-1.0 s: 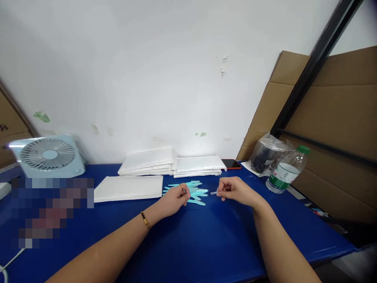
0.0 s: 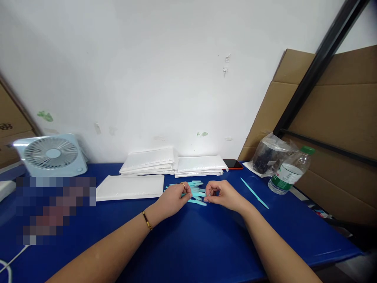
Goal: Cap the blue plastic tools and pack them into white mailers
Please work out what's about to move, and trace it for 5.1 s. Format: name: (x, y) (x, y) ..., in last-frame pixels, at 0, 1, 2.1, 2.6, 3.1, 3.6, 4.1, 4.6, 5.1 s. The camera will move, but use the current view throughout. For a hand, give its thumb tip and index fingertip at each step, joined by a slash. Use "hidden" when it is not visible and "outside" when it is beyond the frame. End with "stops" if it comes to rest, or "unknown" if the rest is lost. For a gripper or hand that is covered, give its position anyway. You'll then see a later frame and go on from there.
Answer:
white bubble mailer: (130, 187) (130, 187) (130, 187) (130, 187) (164, 174) (176, 226) (184, 215) (187, 214) (180, 191)
bunch of blue plastic tools: (195, 193) (199, 192) (202, 221) (206, 247) (232, 231) (247, 227) (230, 216) (219, 217) (198, 176)
left hand: (192, 196)/(191, 195) (199, 200)/(195, 195) (194, 218)/(190, 217) (180, 207)/(181, 183) (158, 179)/(162, 176) (153, 229)/(135, 190) (173, 234)/(185, 208) (182, 234)/(192, 206) (191, 200)/(185, 178)
right hand: (205, 201)/(208, 197) (202, 205)/(193, 180) (205, 236)/(204, 226) (195, 254)/(204, 259) (218, 233)/(227, 240) (235, 231)/(243, 235) (243, 223)/(240, 220) (225, 217)/(218, 209) (204, 178)/(190, 161)

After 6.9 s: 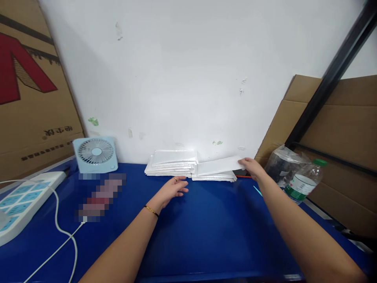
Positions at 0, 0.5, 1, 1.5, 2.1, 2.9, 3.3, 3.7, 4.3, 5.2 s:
white bubble mailer: hidden (211, 207) (198, 189) (204, 176) (170, 172) (177, 183) (174, 181) (157, 178) (164, 189) (164, 186)
bunch of blue plastic tools: hidden hidden hidden (242, 218) (229, 203) (237, 214) (237, 214) (237, 214) (222, 205) (222, 225)
left hand: (189, 182)/(187, 179) (188, 175)/(213, 179) (180, 172)/(187, 168) (205, 170)/(197, 159) (174, 171)/(165, 158) (159, 173)/(168, 164) (159, 175)/(168, 166) (143, 173)/(147, 166) (155, 187)/(154, 186) (163, 197)/(174, 191)

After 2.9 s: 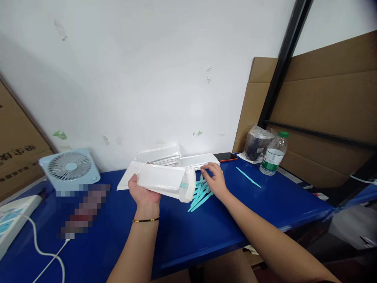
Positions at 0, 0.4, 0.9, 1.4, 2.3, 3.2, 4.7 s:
white bubble mailer: (157, 180) (152, 179) (139, 180) (148, 189) (150, 186) (147, 186) (147, 186)
bunch of blue plastic tools: (201, 194) (201, 194) (201, 194) (197, 190) (207, 208) stops
left hand: (138, 174)/(147, 164) (136, 177)/(145, 166) (121, 178)/(126, 170) (139, 189)/(138, 188) (150, 197)/(161, 188) (196, 184)/(196, 184) (193, 197)/(190, 195)
right hand: (204, 170)/(201, 169) (185, 190)/(185, 189) (203, 185)/(202, 183) (209, 202)/(198, 188) (207, 181)/(205, 184) (203, 183)/(202, 183) (204, 195)/(206, 194)

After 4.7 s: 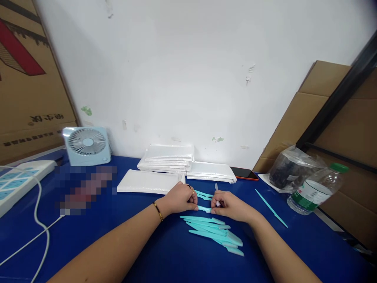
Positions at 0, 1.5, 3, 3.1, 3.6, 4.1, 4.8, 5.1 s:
left hand: (198, 210)/(194, 206) (197, 199)/(193, 199) (204, 222)/(199, 220) (203, 215)/(199, 215) (200, 201)/(195, 195) (194, 202)/(191, 203) (205, 223)/(200, 223) (209, 222)/(203, 221)
right hand: (211, 212)/(214, 212) (224, 201)/(226, 201) (226, 213)/(227, 213) (226, 216)/(226, 215) (227, 206)/(229, 203) (225, 210)/(228, 208) (230, 231)/(227, 226) (228, 232)/(225, 225)

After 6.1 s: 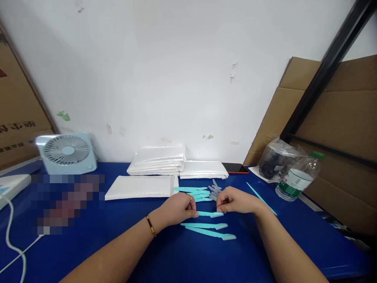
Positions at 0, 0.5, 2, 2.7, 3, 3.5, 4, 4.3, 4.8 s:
bunch of blue plastic tools: (209, 233) (209, 233) (209, 233) (209, 233) (209, 233) (200, 198) (200, 221) stops
blue plastic tool: (211, 233) (211, 233) (199, 185) (194, 184) (196, 187) (207, 174) hidden hidden hidden
blue plastic tool: (206, 214) (198, 201) hidden hidden hidden hidden hidden hidden hidden
clear plastic cap: hidden hidden (221, 178) (211, 181) (207, 186) (218, 175) hidden hidden hidden
left hand: (199, 216)/(193, 214) (195, 207)/(191, 200) (190, 190)/(191, 192) (188, 185)/(187, 189) (191, 188)/(190, 192) (196, 204)/(196, 194) (188, 198)/(192, 199) (184, 193)/(188, 196) (185, 191)/(189, 194)
right hand: (218, 213)/(221, 214) (219, 196)/(219, 196) (226, 178)/(220, 176) (217, 180)/(215, 182) (210, 184)/(208, 188) (222, 174)/(221, 176) (211, 184)/(212, 185) (214, 185)/(214, 185) (209, 193)/(209, 193)

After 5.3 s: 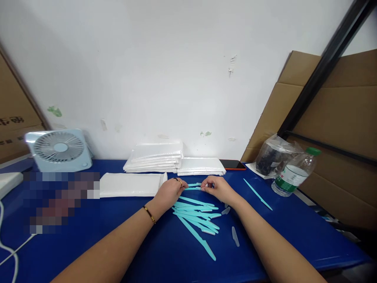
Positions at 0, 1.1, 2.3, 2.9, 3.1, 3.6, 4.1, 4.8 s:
left hand: (184, 186)/(189, 187) (185, 192)/(181, 197) (184, 193)/(183, 197) (192, 204)/(190, 203) (187, 197)/(184, 202) (187, 199)/(185, 199) (186, 194)/(182, 199) (187, 200)/(187, 201)
right hand: (204, 187)/(202, 187) (212, 192)/(211, 195) (212, 197)/(211, 198) (212, 183)/(213, 184) (211, 185)/(211, 187) (216, 195)/(216, 196) (209, 196)/(210, 199) (216, 202)/(214, 199)

